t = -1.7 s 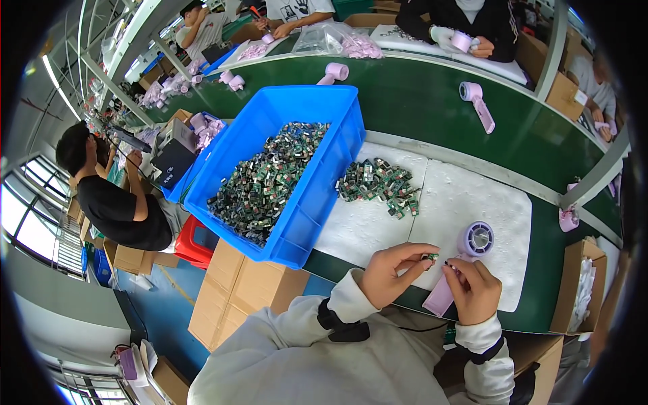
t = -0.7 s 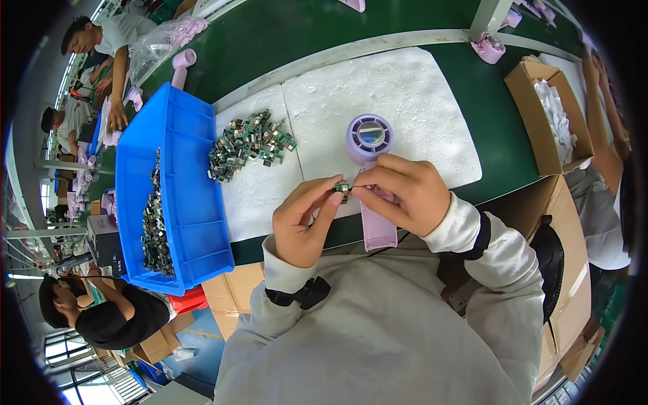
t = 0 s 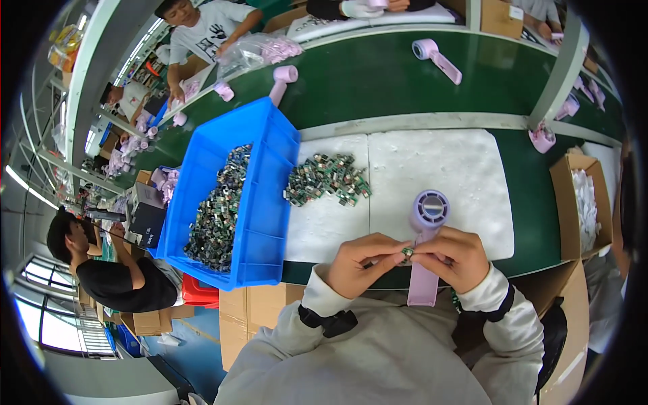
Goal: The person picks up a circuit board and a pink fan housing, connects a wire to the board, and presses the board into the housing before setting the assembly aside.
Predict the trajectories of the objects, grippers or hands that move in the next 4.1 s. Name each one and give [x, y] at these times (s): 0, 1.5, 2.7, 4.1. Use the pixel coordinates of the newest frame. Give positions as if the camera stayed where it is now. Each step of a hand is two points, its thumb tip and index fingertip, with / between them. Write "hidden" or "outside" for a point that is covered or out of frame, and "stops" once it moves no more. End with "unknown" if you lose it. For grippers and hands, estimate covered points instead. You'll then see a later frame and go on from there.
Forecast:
small green circuit board: [407, 252] [397, 240] [404, 246] [397, 242]
left hand: [393, 258]/[404, 241] [388, 247]/[396, 230] [395, 253]/[403, 235] [390, 253]/[392, 233]
right hand: [417, 259]/[419, 252] [417, 261]/[413, 248] [422, 250]/[420, 241] [432, 240]/[432, 214]

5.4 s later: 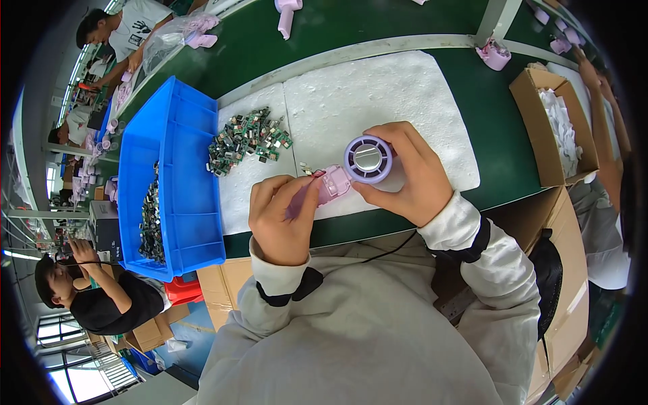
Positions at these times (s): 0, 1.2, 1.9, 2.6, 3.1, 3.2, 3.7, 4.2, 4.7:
pink handheld fan housing: [342, 177] [351, 175] [353, 176] [390, 182] [455, 19] [451, 7] [466, 7] stops
pink handheld fan housing: [287, 14] [287, 14] [287, 14] [287, 14] [287, 14] [287, 14] outside [335, 140] [321, 178]
small green circuit board: [307, 171] [326, 173] [325, 172] [358, 164] hidden hidden hidden hidden hidden
small green circuit board: hidden hidden hidden hidden hidden hidden [299, 165] [285, 173] [284, 180]
left hand: [315, 189]/[306, 180] [314, 188]/[315, 174] [315, 191]/[315, 175] [283, 183]/[273, 167] [290, 186]/[274, 163] [292, 185]/[277, 162] [301, 181]/[294, 164] [286, 189]/[281, 168] [283, 190]/[282, 169]
right hand: [365, 183]/[371, 136] [367, 184]/[372, 134] [368, 184]/[374, 134] [405, 186]/[406, 139] [445, 12]/[460, 25] [425, 3]/[441, 9] [401, 0]/[403, 10] [407, 193]/[422, 201] [371, 202]/[349, 190]

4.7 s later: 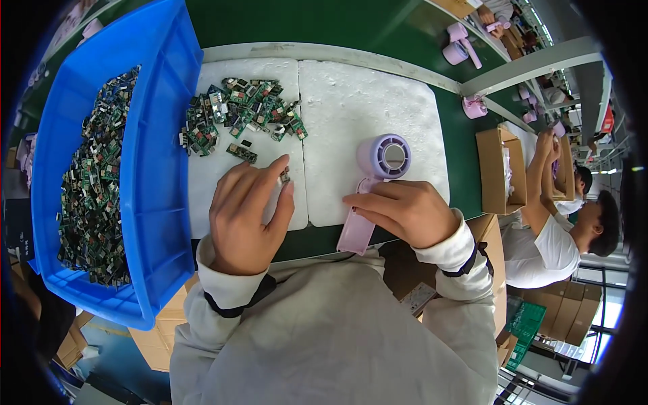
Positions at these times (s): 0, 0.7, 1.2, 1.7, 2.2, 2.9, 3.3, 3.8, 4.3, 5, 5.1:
small green circuit board: [286, 176] [322, 199] [330, 195] [331, 192] [334, 197] [333, 203] [324, 191] [335, 195] [338, 196] [346, 205] [344, 200]
left hand: [277, 186]/[289, 162] [323, 216]/[322, 184] [321, 207]/[325, 181] [325, 204]/[329, 179] [321, 211]/[333, 187] [319, 213]/[333, 195] [313, 204]/[318, 181] [321, 207]/[329, 187] [324, 208]/[333, 188] [330, 216]/[344, 197] [332, 217]/[346, 198]
right hand: [368, 211]/[352, 197] [350, 192]/[349, 179] [346, 201]/[346, 189] [352, 204]/[351, 193] [352, 207]/[351, 196] [346, 210]/[347, 198] [350, 208]/[349, 195] [359, 208]/[360, 198] [361, 205]/[367, 201] [359, 214]/[366, 205] [354, 215]/[359, 208]

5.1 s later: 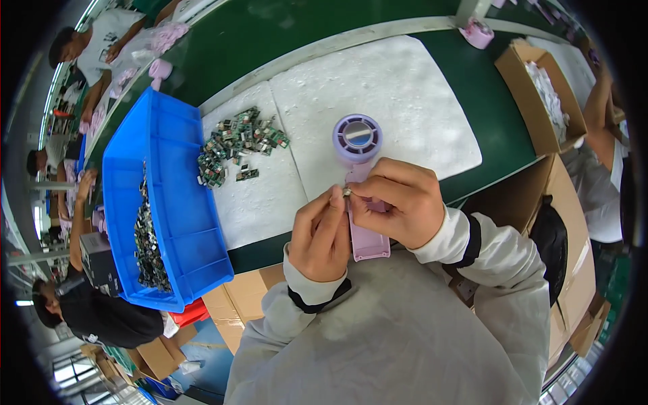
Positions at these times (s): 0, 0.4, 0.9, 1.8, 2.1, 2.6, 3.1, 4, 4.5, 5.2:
pink handheld fan housing: [362, 182] [388, 179] [441, 82] outside outside outside outside outside hidden hidden
pink handheld fan housing: [159, 72] [159, 72] [159, 72] [159, 72] [159, 72] [159, 72] [193, 52] [342, 160] [356, 174] [356, 174]
small green circuit board: [346, 191] [372, 132] [399, 65] hidden hidden hidden hidden hidden hidden hidden
small green circuit board: [247, 174] [247, 174] [247, 174] [279, 181] [282, 180] [275, 187] [268, 190] [263, 195] [288, 201] [313, 179]
left hand: [343, 210]/[345, 189] [353, 204]/[348, 181] [292, 188]/[277, 172] [320, 194]/[305, 181] [318, 193]/[307, 180] [313, 193]/[303, 179] [312, 193]/[300, 180] [278, 202]/[271, 189] [297, 209]/[284, 193] [319, 191]/[304, 168]
right hand: [360, 204]/[358, 196] [386, 191]/[384, 183] [418, 63]/[412, 62] [341, 69]/[340, 61] [329, 52]/[331, 47] [212, 62]/[198, 59] [222, 42]/[216, 36] [375, 206]/[363, 186] [368, 161]/[355, 148] [347, 170]/[345, 163]

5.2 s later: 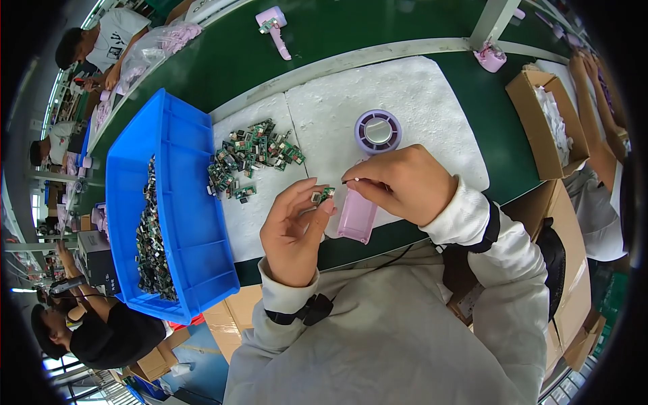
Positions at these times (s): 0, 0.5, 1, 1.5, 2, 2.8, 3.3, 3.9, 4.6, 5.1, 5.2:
small green circuit board: [323, 195] [332, 196] [338, 199] [339, 202] [344, 215] [347, 220] [338, 208] [338, 201] [349, 204] [351, 207] [353, 208]
left hand: [327, 207]/[313, 183] [327, 207]/[328, 184] [330, 210]/[331, 184] [331, 213]/[334, 190] [333, 224]/[342, 202] [336, 230]/[345, 210] [333, 220]/[338, 197] [331, 213]/[334, 188] [341, 215]/[344, 195] [343, 218]/[348, 198] [344, 218]/[349, 199]
right hand: [357, 187]/[354, 180] [350, 200]/[351, 191] [354, 211]/[356, 199] [354, 211]/[355, 201] [359, 221]/[359, 211] [359, 225]/[361, 212] [360, 220]/[358, 208] [364, 209]/[356, 194] [370, 206]/[369, 198] stops

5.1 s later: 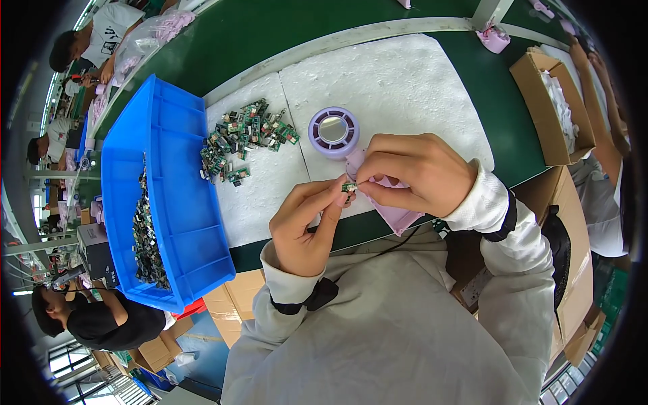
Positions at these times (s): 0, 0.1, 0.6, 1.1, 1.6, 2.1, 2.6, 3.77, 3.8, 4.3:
pink handheld fan housing: [361, 170] [361, 170] [361, 170] [361, 170] [361, 170] [359, 165] [360, 164] [375, 143] [378, 137] [399, 130]
small green circuit board: [348, 188] [351, 189] [340, 188] [346, 200] [343, 201] [334, 180] [342, 179] [363, 160] [365, 158] [379, 137]
left hand: [340, 199]/[345, 179] [341, 200]/[346, 179] [330, 201]/[334, 177] [336, 213]/[343, 192] [333, 213]/[341, 191] [332, 193]/[330, 168] [336, 190]/[333, 167] [340, 191]/[334, 163] [339, 191]/[330, 163] [266, 197]/[256, 176]
right hand: [373, 189]/[369, 182] [374, 188]/[370, 180] [361, 190]/[356, 179] [360, 199]/[359, 187] [362, 205]/[356, 189] [357, 154]/[354, 163] [360, 158]/[357, 149] [379, 136]/[367, 128] [380, 133]/[369, 124] [415, 189]/[408, 175]

